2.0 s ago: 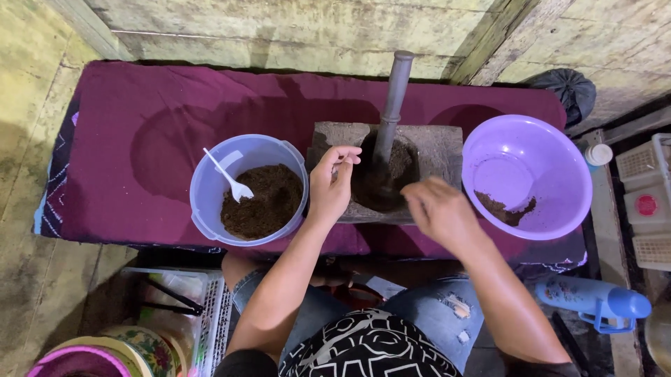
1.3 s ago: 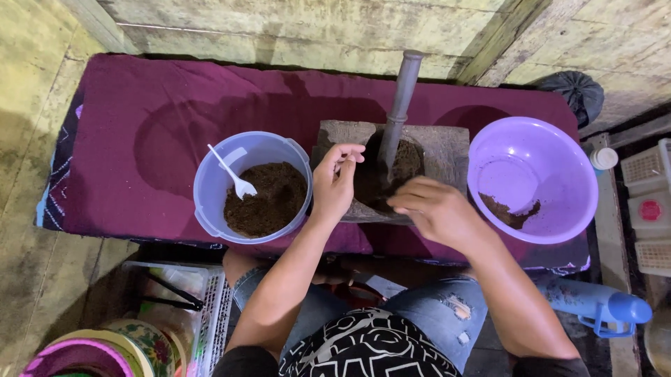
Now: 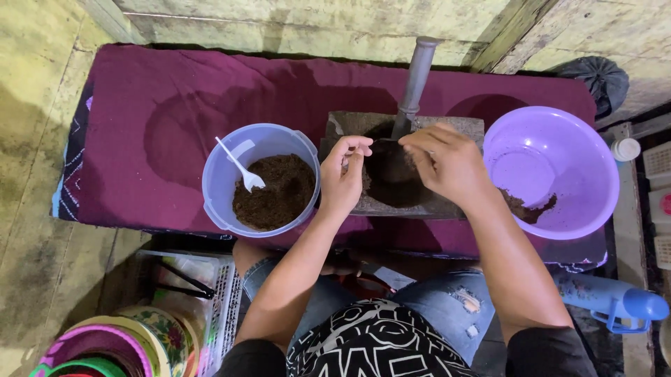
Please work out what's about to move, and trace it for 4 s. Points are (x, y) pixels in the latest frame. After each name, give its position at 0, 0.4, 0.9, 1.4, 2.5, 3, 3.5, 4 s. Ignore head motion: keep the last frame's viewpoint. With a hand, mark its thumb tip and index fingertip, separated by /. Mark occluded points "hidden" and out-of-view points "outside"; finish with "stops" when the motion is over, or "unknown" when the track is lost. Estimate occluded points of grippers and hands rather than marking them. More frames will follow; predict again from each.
metal spoon: (396, 140) (431, 152) (442, 172) (440, 157) (444, 140) (439, 168) (440, 172) (281, 171)
gray metal pestle: (409, 105) (409, 105) (411, 103) (389, 132) (400, 118) (413, 103) (408, 107) (408, 107)
left hand: (356, 150)/(371, 143) (357, 152)/(370, 144) (411, 74)/(402, 65) (395, 114)/(385, 92) (416, 103)/(397, 84) (425, 93)/(409, 70) (311, 184)/(328, 177) (216, 207)/(235, 195)
right hand: (407, 145)/(400, 144) (449, 155)/(439, 152) (463, 166)/(455, 165) (451, 158)/(444, 162) (452, 143)/(446, 143) (451, 165)/(445, 166) (477, 174)/(460, 173) (294, 169)/(291, 171)

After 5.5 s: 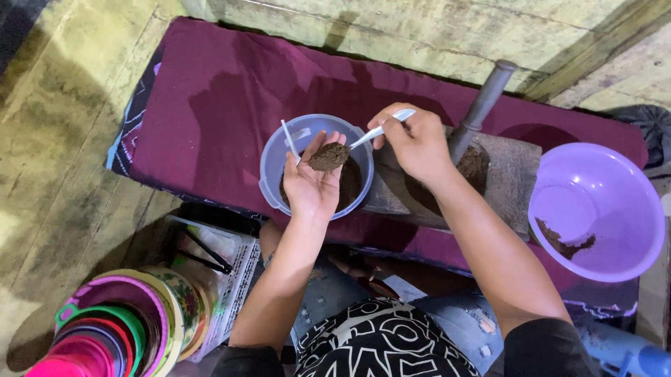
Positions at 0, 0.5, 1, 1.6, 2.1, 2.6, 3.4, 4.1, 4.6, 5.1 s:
metal spoon: (362, 139) (484, 187) (482, 190) (490, 180) (342, 155) (313, 162) (318, 182) (321, 201) (329, 176) (325, 196)
white plastic spoon: (290, 142) (290, 142) (290, 142) (290, 142) (290, 142) (275, 144) (278, 160) (291, 178) (299, 172) (300, 170)
left hand: (289, 153)/(323, 133) (437, 152)/(454, 152) (416, 159)/(432, 159) (406, 160)/(419, 153) (274, 130)/(268, 121) (265, 128)/(262, 134) (274, 146)/(280, 143) (290, 176)/(290, 173) (297, 179)/(288, 178) (301, 177)/(290, 181)
right hand: (384, 117)/(369, 128) (508, 189)/(490, 189) (498, 204)/(485, 200) (530, 193)/(511, 188) (353, 153)/(348, 154) (317, 162)/(319, 162) (330, 181)/(327, 185) (331, 196)/(338, 205) (330, 176)/(338, 178) (312, 183)/(321, 188)

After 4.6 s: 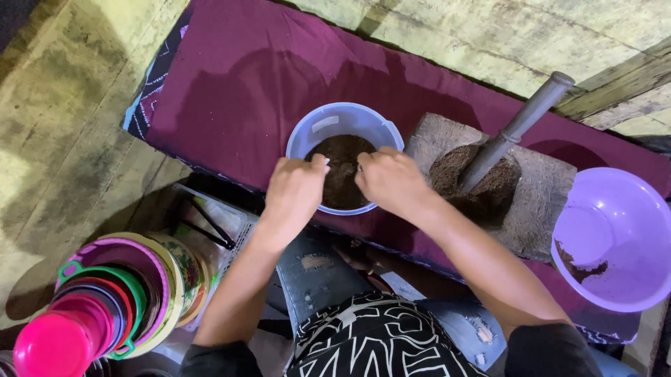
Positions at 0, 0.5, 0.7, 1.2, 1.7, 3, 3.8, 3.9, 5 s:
metal spoon: (359, 170) (354, 190) (354, 175) (351, 163) (348, 183) (332, 147) (359, 143) (360, 142) (382, 121)
white plastic spoon: (326, 161) (328, 159) (315, 153) (314, 156) (313, 156) (310, 155) (311, 157) (311, 156) (307, 138)
left hand: (327, 169)/(318, 167) (332, 167)/(319, 170) (318, 155)/(313, 161) (313, 150)/(313, 152) (311, 150)/(312, 153) (305, 147)/(307, 149) (307, 148)/(311, 150) (307, 146)/(310, 149) (305, 135)/(328, 112)
right hand: (361, 170)/(368, 173) (342, 176)/(350, 182) (346, 166)/(352, 177) (349, 159)/(349, 165) (342, 185)/(340, 187) (334, 144)/(339, 148) (361, 146)/(367, 152) (362, 151)/(370, 156) (400, 96)/(384, 112)

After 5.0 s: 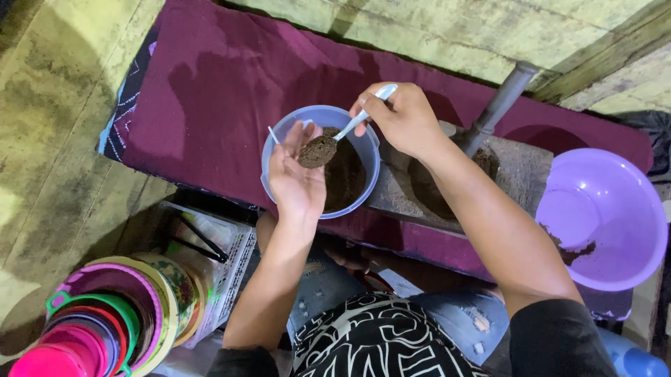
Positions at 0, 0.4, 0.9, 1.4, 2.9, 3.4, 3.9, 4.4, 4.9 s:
metal spoon: (348, 128) (425, 139) (537, 209) (518, 175) (470, 209) (500, 180) (358, 142) (348, 152) (338, 160)
left hand: (277, 146)/(298, 121) (347, 135)/(385, 121) (450, 155)/(465, 145) (454, 155)/(461, 142) (445, 161)/(456, 140) (426, 152)/(435, 133) (274, 156)/(276, 136) (265, 158)/(278, 140) (261, 158)/(275, 139)
right hand: (363, 101)/(349, 118) (452, 113)/(433, 129) (536, 208)/(525, 201) (522, 193)/(519, 190) (479, 218)/(467, 218) (534, 181)/(514, 178) (375, 138)/(367, 139) (341, 162)/(344, 169) (354, 138)/(344, 150)

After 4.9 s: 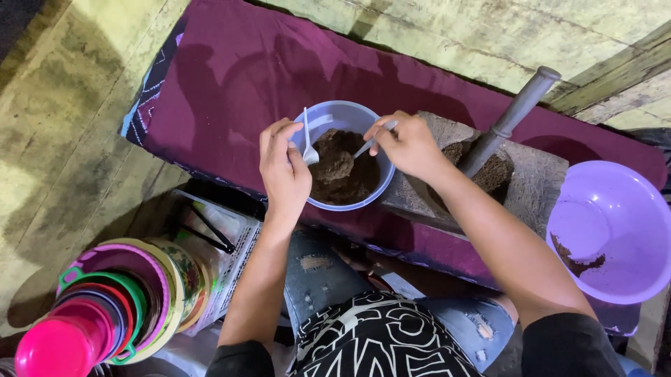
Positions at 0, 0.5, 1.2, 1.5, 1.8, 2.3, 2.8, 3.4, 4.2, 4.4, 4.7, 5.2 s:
metal spoon: (360, 152) (356, 119) (520, 150) (507, 200) (509, 209) (497, 173) (511, 210) (534, 210) (537, 208) (503, 190) (398, 158) (328, 170)
left hand: (286, 144)/(301, 126) (291, 139)/(320, 116) (419, 121)/(466, 111) (457, 154)/(473, 151) (443, 154)/(464, 155) (447, 154)/(465, 158) (445, 153)/(461, 160) (469, 192)/(471, 177) (458, 186)/(458, 179) (416, 167)/(432, 164) (313, 137)/(328, 137) (300, 138)/(314, 140)
right hand: (376, 131)/(366, 142) (380, 93)/(363, 105) (565, 138)/(539, 143) (527, 220)/(512, 209) (524, 221)/(517, 218) (502, 198)/(496, 188) (528, 229)/(515, 221) (553, 227)/(536, 221) (574, 223)/(553, 216) (547, 193)/(532, 190) (418, 151)/(408, 155) (333, 169)/(333, 175)

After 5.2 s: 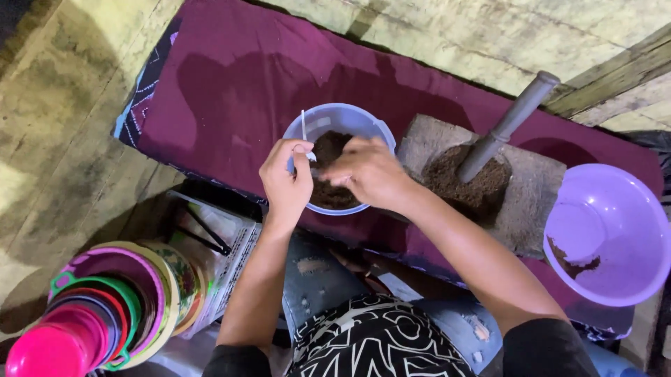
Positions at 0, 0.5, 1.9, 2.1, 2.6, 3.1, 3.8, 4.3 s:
metal spoon: (325, 177) (354, 183) (404, 131) (479, 151) (532, 220) (523, 211) (529, 208) (534, 210)
left hand: (296, 145)/(311, 147) (301, 148)/(312, 152) (311, 129)/(357, 114) (365, 129)/(416, 119) (469, 166)/(485, 173) (477, 176)/(489, 167) (477, 237)/(483, 209) (466, 220)/(461, 205)
right hand: (330, 176)/(330, 182) (362, 172)/(366, 188) (437, 106)/(415, 116) (525, 135)/(497, 137) (547, 239)/(536, 226) (538, 228)/(526, 221) (555, 226)/(538, 214) (561, 237)/(543, 223)

